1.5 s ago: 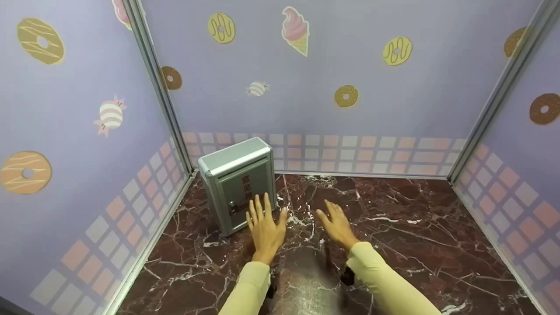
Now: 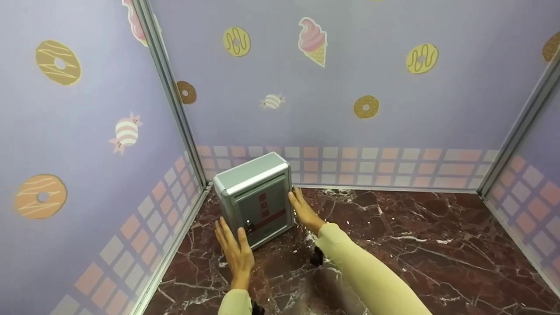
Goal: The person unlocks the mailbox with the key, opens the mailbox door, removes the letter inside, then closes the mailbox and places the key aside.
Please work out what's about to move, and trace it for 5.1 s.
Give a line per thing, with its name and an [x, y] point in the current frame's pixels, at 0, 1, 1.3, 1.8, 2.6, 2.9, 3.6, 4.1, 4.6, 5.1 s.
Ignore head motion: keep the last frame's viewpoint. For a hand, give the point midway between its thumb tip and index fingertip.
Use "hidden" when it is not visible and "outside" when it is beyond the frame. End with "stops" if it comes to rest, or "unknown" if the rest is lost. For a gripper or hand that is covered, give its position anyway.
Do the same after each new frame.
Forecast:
silver metal mailbox: [255, 201] [256, 201] [261, 203] [277, 207] [319, 212] [333, 215] [348, 219] stops
left hand: [228, 220] [228, 217] [232, 217] [242, 217] [279, 216] [291, 216] [306, 218] [301, 211] [311, 175] [327, 171]
right hand: [290, 186] [289, 188] [295, 192] [310, 201] [351, 214] [366, 219] [384, 226] [382, 228] [350, 238] [323, 236]

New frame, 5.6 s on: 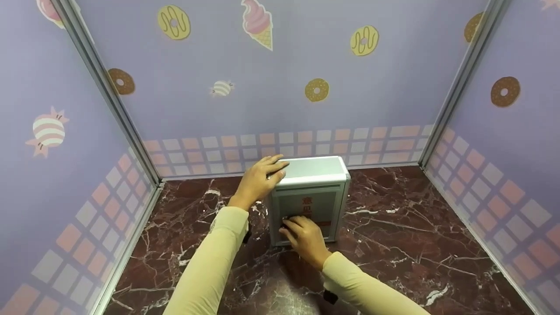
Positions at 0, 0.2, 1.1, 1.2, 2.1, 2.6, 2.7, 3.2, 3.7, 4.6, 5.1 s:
small mailbox key: [284, 220] [284, 220] [285, 221] [285, 221] [285, 224] [292, 235] [294, 238] [302, 247] [308, 250] [317, 255] [328, 260]
right hand: [278, 222] [279, 222] [280, 220] [281, 220] [282, 223] [290, 236] [292, 238] [302, 246] [307, 251] [318, 255] [327, 258]

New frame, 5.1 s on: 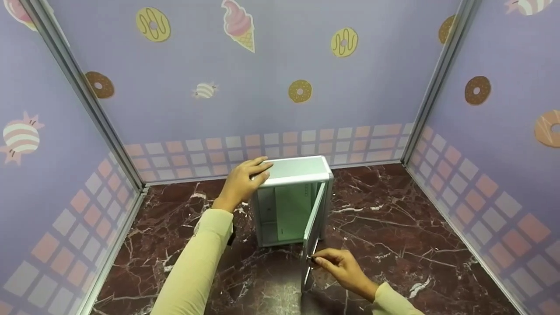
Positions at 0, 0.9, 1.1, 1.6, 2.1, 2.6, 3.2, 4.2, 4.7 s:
small mailbox key: [313, 258] [334, 258] [337, 259] [347, 257] hidden hidden hidden hidden hidden
left hand: [268, 164] [269, 165] [268, 165] [268, 165] [268, 164] [268, 164] [268, 165] [264, 159] [241, 174]
right hand: [312, 256] [332, 256] [334, 255] [340, 252] [343, 251] [349, 249] [352, 248] [358, 226] [358, 212]

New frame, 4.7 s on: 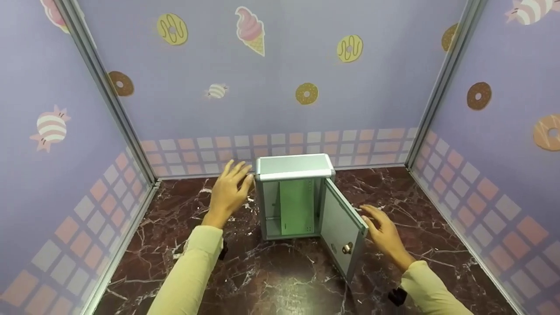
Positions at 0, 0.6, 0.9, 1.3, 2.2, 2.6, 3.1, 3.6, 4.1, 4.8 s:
left hand: [249, 167] [247, 203] [270, 215] [285, 210] [281, 200] stops
right hand: [358, 208] [353, 210] [350, 213] [349, 214] [348, 215] [347, 213] stops

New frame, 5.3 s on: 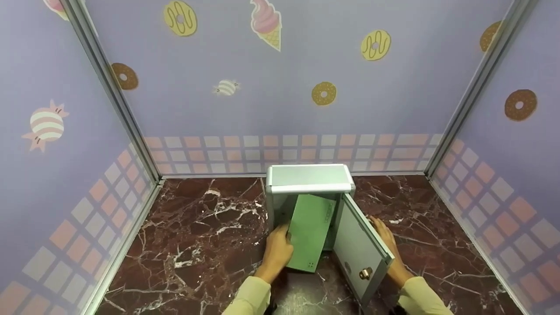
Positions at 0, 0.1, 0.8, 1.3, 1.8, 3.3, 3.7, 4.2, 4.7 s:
green envelope: [310, 233] [309, 234] [299, 259] [300, 280] [307, 291] [308, 296] stops
left hand: [288, 226] [286, 227] [282, 242] [291, 259] [298, 270] [301, 273] [301, 274] [300, 274] [303, 270]
right hand: [365, 224] [365, 225] [366, 228] [368, 227] [369, 229] [370, 232] [370, 234] [370, 235] [371, 242]

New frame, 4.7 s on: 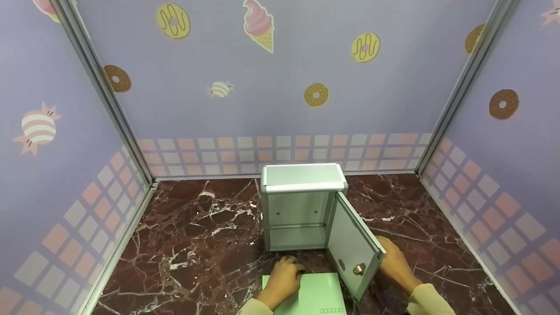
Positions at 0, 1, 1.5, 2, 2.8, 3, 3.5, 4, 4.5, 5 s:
small mailbox key: hidden hidden hidden hidden hidden hidden hidden [335, 266] [313, 264] [301, 258]
left hand: [299, 268] [305, 214] [295, 188] [284, 180] [278, 178] stops

